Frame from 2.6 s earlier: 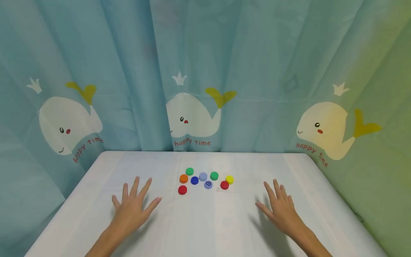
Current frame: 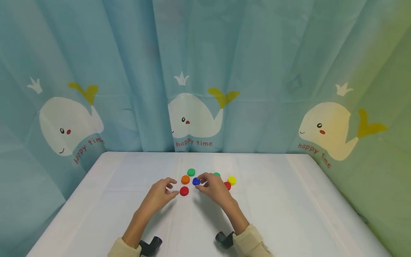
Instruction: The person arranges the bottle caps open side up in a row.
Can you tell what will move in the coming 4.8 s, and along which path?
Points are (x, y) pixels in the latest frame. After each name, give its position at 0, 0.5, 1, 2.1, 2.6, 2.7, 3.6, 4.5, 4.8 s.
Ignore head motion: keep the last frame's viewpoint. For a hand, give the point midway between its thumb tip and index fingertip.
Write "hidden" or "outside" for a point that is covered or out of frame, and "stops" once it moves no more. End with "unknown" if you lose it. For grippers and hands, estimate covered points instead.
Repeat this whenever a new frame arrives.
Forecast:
red bottle cap: (184, 191) (184, 191) (184, 191) (184, 191) (186, 190) (186, 190) (186, 184) (189, 182) (189, 192)
left hand: (177, 189) (182, 189) (180, 190) (184, 189) (186, 188) (186, 188) (183, 182) (188, 184) (186, 189)
right hand: (196, 184) (190, 185) (189, 191) (188, 188) (187, 186) (188, 186) (185, 181) (189, 182) (187, 193)

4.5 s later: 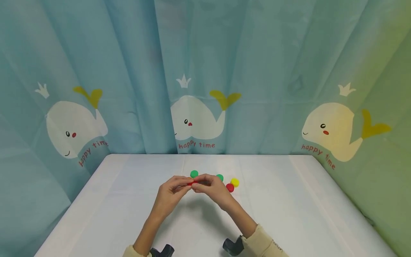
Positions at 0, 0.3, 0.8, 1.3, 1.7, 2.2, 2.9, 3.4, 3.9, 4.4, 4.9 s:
red bottle cap: (192, 183) (191, 193) (190, 201) (191, 208) (189, 212) (188, 215) stops
left hand: (191, 185) (189, 190) (190, 202) (190, 209) (188, 214) (187, 215) (181, 207) (181, 187) (181, 180) (183, 180) (185, 182)
right hand: (192, 184) (190, 194) (189, 203) (191, 212) (189, 217) (189, 219) (195, 213) (197, 186) (193, 178) (191, 181) (190, 183)

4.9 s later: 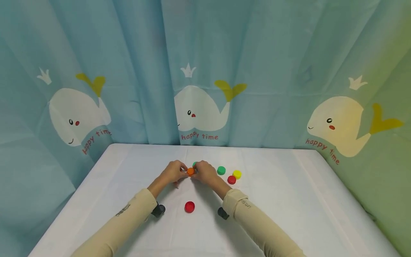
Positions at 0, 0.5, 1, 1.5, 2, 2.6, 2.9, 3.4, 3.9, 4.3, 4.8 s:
orange bottle cap: (191, 172) (191, 171) (194, 170) (200, 173) (203, 170) (209, 172) (206, 173) (209, 178) (207, 188) (205, 197) (203, 204)
left hand: (187, 174) (188, 174) (191, 171) (198, 174) (202, 172) (207, 173) (206, 175) (209, 180) (204, 184) (202, 194) (200, 199)
right hand: (192, 175) (192, 174) (194, 172) (201, 174) (204, 173) (208, 175) (207, 173) (209, 179) (209, 191) (206, 199) (204, 206)

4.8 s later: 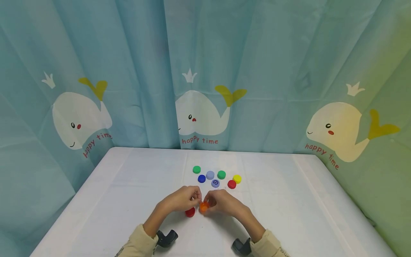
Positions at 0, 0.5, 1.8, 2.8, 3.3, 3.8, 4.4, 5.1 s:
green bottle cap: (196, 169) (196, 169) (196, 169) (196, 169) (197, 169) (198, 168) (200, 164) (207, 164)
left hand: (200, 202) (200, 204) (195, 180) (193, 167) (195, 170) (196, 169) (198, 164) (206, 164)
right hand: (204, 210) (204, 212) (209, 178) (201, 167) (198, 171) (197, 171) (199, 167) (207, 167)

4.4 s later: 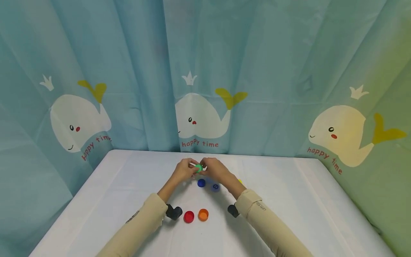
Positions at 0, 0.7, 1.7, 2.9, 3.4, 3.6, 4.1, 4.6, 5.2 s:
green bottle cap: (199, 168) (206, 169) (217, 175) (220, 193) (216, 204) (216, 210) (215, 213) stops
left hand: (198, 167) (206, 168) (215, 174) (217, 185) (213, 199) (214, 204) (214, 207) (214, 208) (211, 200)
right hand: (199, 170) (207, 171) (217, 178) (220, 191) (217, 209) (216, 213) stops

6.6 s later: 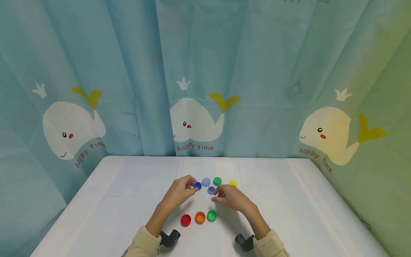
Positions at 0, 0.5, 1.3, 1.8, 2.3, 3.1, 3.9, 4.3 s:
dark blue bottle cap: (198, 186) (198, 186) (198, 186) (198, 185) (198, 182) (208, 175) (217, 175) (218, 177)
left hand: (197, 188) (195, 186) (193, 185) (194, 187) (196, 186) (205, 176) (212, 174) (215, 179)
right hand: (213, 199) (211, 191) (202, 185) (199, 188) (199, 186) (208, 178) (215, 178) (216, 181)

